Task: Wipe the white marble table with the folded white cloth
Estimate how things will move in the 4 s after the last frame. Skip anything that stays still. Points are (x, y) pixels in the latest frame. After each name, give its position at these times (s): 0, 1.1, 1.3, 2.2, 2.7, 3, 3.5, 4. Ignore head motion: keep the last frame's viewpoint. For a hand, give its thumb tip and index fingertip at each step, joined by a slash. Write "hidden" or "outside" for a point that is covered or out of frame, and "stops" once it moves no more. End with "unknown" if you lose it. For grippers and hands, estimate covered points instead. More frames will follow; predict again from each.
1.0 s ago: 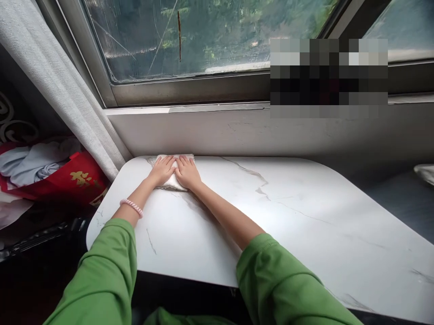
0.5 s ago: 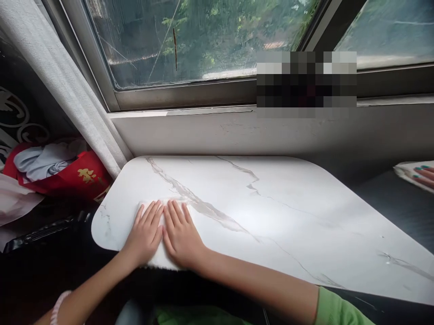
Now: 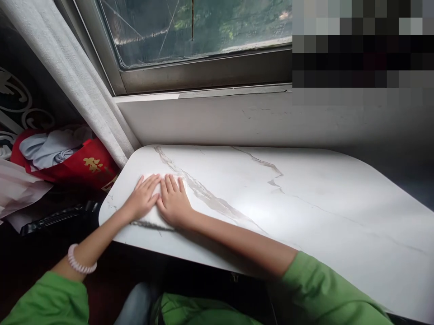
folded white cloth: (157, 206) (149, 165) (141, 179) (133, 193) (154, 159) (159, 170) (180, 233) (181, 169)
left hand: (157, 193)/(162, 180) (146, 160)/(150, 152) (140, 171)/(145, 162) (132, 182)/(139, 174) (154, 151)/(158, 145) (157, 162)/(161, 154) (177, 223)/(180, 203) (180, 162)/(183, 155)
right hand: (158, 196)/(161, 179) (146, 161)/(151, 151) (139, 174)/(146, 161) (133, 187)/(139, 172) (156, 151)/(158, 146) (159, 163)/(161, 154) (178, 228)/(177, 204) (183, 165)/(183, 156)

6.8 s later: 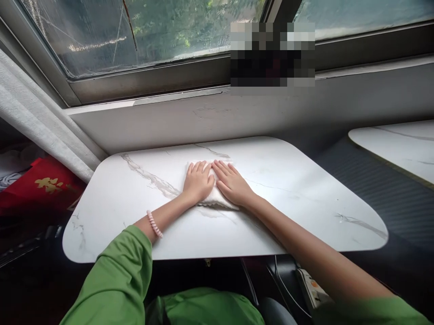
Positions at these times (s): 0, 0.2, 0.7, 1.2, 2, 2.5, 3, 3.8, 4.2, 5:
folded white cloth: (213, 186) (232, 212) (247, 221) (231, 158) (243, 169) (298, 222) (277, 179) (272, 159) (333, 206) (277, 153)
left hand: (212, 174)/(211, 164) (234, 201)/(228, 185) (252, 215)/(242, 192) (230, 153)/(227, 144) (244, 164)/(235, 152) (310, 221)/(292, 194) (280, 171)/(269, 156) (272, 153)/(262, 143) (343, 196)/(326, 177) (281, 146)/(274, 138)
right hand: (217, 178)/(211, 164) (238, 205)/(228, 183) (251, 213)/(243, 190) (233, 154)/(228, 143) (245, 163)/(235, 152) (307, 217)/(290, 193) (280, 168)/(264, 156) (271, 150)/(261, 142) (340, 196)/(327, 176) (281, 145)/(273, 138)

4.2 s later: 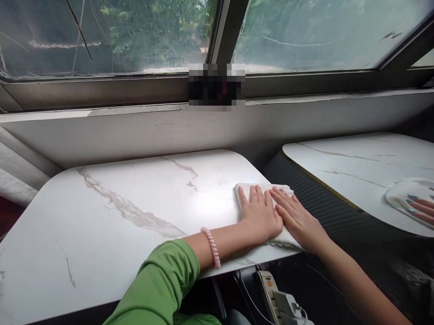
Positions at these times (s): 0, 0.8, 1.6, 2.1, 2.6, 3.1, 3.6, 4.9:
folded white cloth: (273, 216) (232, 168) (251, 186) (274, 234) (237, 199) (209, 164) (209, 172) (186, 185)
left hand: (278, 207)/(266, 190) (234, 162)/(229, 154) (253, 181)/(247, 169) (278, 232)/(269, 208) (238, 193)/(231, 178) (206, 159)/(205, 152) (208, 168)/(205, 158) (186, 179)/(187, 169)
right hand: (277, 206)/(267, 189) (234, 160)/(229, 154) (254, 178)/(248, 167) (277, 227)/(271, 203) (239, 189)/(232, 175) (210, 157)/(206, 150) (210, 166)/(207, 157) (188, 177)/(187, 165)

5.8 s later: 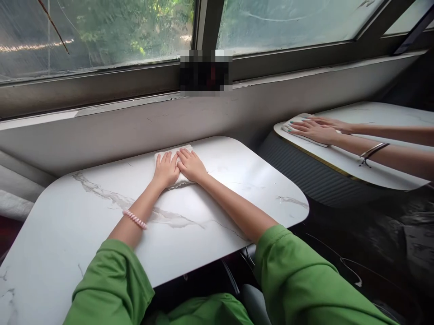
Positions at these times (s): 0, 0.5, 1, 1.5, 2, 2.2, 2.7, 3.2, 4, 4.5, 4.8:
folded white cloth: (177, 168) (190, 220) (176, 237) (149, 174) (150, 176) (152, 198) (150, 253) (124, 212) (112, 189) (99, 285) (96, 286)
left hand: (177, 164)/(177, 155) (191, 215)/(188, 195) (176, 229)/(173, 205) (145, 167)/(146, 159) (144, 169)/(145, 160) (147, 189)/(147, 177) (154, 246)/(147, 216) (119, 196)/(122, 185) (106, 182)/(109, 173) (92, 269)/(97, 239) (89, 269)/(95, 238)
right hand: (180, 161)/(177, 152) (192, 209)/(186, 191) (180, 230)/(170, 207) (148, 170)/(145, 160) (147, 172)/(145, 161) (150, 192)/(148, 177) (145, 261)/(136, 224) (119, 203)/(117, 190) (109, 184)/(108, 174) (96, 278)/(91, 249) (93, 280)/(87, 249)

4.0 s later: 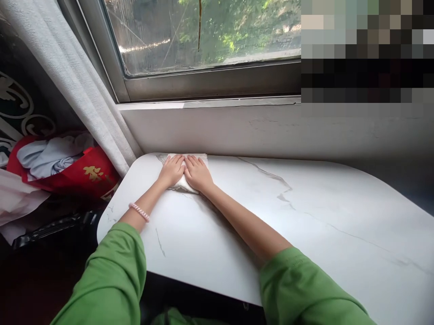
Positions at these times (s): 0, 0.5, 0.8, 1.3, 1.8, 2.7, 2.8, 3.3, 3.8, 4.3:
folded white cloth: (184, 173) (171, 250) (169, 249) (163, 177) (160, 163) (128, 224) (128, 224) (144, 186) (152, 165) (155, 190)
left hand: (182, 165)/(185, 158) (168, 234)/(174, 212) (165, 232)/(172, 210) (162, 169)/(166, 161) (160, 156)/(164, 150) (125, 211)/(133, 196) (124, 212)/(132, 197) (143, 176)/(147, 168) (152, 159)/(156, 152) (153, 178)/(157, 170)
right hand: (185, 168)/(185, 158) (171, 243)/(168, 217) (167, 243)/(165, 216) (162, 173)/(165, 161) (161, 158)/(163, 150) (122, 220)/(131, 197) (122, 222)/(130, 199) (141, 182)/(146, 168) (152, 161)/(155, 153) (154, 185)/(157, 171)

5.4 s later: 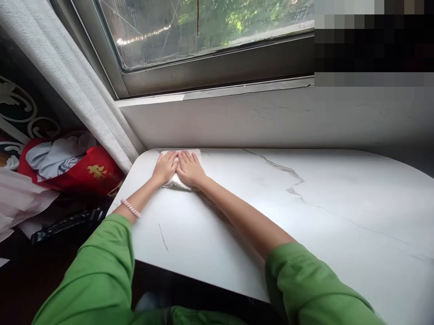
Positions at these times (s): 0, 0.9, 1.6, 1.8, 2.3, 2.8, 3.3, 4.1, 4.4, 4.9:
folded white cloth: (178, 171) (198, 196) (223, 227) (219, 187) (217, 163) (225, 187) (259, 250) (248, 169) (247, 162) (258, 180)
left hand: (176, 161)/(179, 155) (196, 183)/(199, 171) (223, 211)/(223, 192) (217, 175)/(219, 164) (216, 154)/(217, 148) (221, 173)/(222, 164) (259, 229)/(255, 207) (245, 158)/(245, 151) (246, 149)/(245, 144) (257, 168)/(254, 158)
right hand: (177, 165)/(179, 154) (198, 192)/(198, 174) (223, 221)/(219, 196) (218, 181)/(216, 166) (219, 159)/(215, 150) (225, 179)/(221, 166) (260, 237)/(249, 211) (249, 163)/(243, 153) (250, 154)/(244, 146) (261, 175)/(253, 161)

